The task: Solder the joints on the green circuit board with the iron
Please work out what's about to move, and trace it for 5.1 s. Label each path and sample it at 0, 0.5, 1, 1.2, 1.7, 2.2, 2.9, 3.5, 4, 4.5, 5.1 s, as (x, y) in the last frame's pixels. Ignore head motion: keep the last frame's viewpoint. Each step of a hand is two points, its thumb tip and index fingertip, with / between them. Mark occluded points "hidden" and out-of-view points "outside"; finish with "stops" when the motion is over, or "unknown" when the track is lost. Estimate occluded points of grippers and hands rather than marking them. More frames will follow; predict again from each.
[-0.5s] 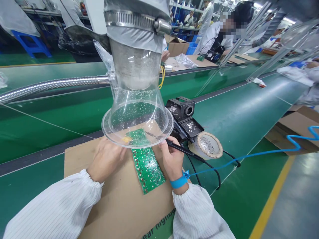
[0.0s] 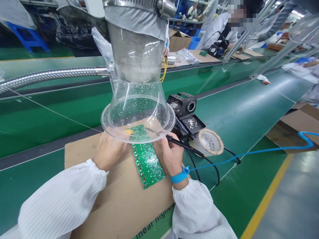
yellow solder wire feeder: (128, 132) (128, 132) (129, 132) (129, 131) (118, 134) (130, 159) (128, 131) (129, 131) (130, 130) stops
left hand: (127, 136)/(128, 138) (127, 136)/(127, 139) (126, 136)/(127, 139) (127, 135)/(127, 140) (123, 134)/(116, 140) (139, 164)/(125, 176) (126, 135)/(133, 133) (127, 133)/(131, 132) (128, 133)/(130, 133) stops

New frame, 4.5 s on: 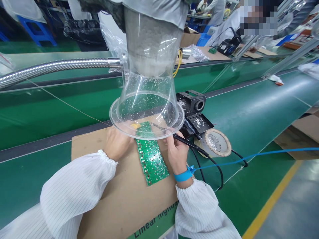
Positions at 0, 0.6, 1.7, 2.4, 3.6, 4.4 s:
black soldering iron: (179, 138) (178, 139) (179, 138) (244, 165) (179, 135) (174, 132)
yellow solder wire feeder: (135, 125) (136, 125) (120, 130) (121, 130) (122, 130) (126, 126)
left hand: (134, 129)/(135, 131) (135, 128)/(135, 131) (125, 133)/(121, 139) (124, 133)/(121, 140) (122, 133)/(123, 137) (126, 129)/(127, 133)
right hand: (168, 132)/(166, 129) (165, 132)/(165, 129) (168, 131)/(167, 131) (254, 160)/(242, 169) (160, 128)/(162, 126) (155, 127)/(157, 126)

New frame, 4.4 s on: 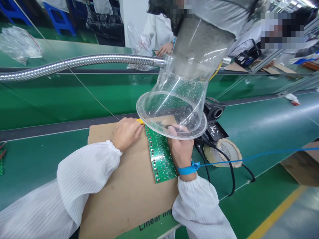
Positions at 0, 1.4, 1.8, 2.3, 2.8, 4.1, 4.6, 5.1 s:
yellow solder wire feeder: (140, 121) (143, 121) (143, 120) (144, 120) (110, 125) (79, 128) (80, 125) (76, 130)
left hand: (140, 125)/(140, 129) (142, 124)/(143, 126) (144, 123)/(142, 127) (143, 124)/(142, 126) (115, 129)/(111, 132) (89, 129)/(72, 145) (89, 127)/(75, 141) (85, 131)/(74, 145)
right hand: (171, 127)/(172, 126) (169, 127)/(170, 127) (171, 127)/(171, 127) (171, 127)/(172, 127) (184, 125)/(179, 126) (184, 125)/(177, 129) (184, 125)/(178, 128) (183, 126)/(180, 127)

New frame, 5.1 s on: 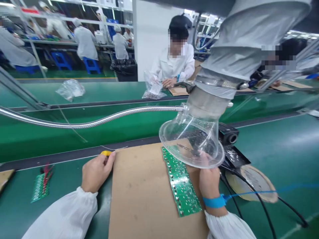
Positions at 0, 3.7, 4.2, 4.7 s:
black soldering iron: (212, 163) hidden hidden (312, 166)
yellow solder wire feeder: (106, 153) hidden (131, 129) (139, 179)
green circuit board: (180, 181) hidden (120, 88) (120, 88)
brown cardboard sheet: (155, 196) hidden (116, 96) (116, 96)

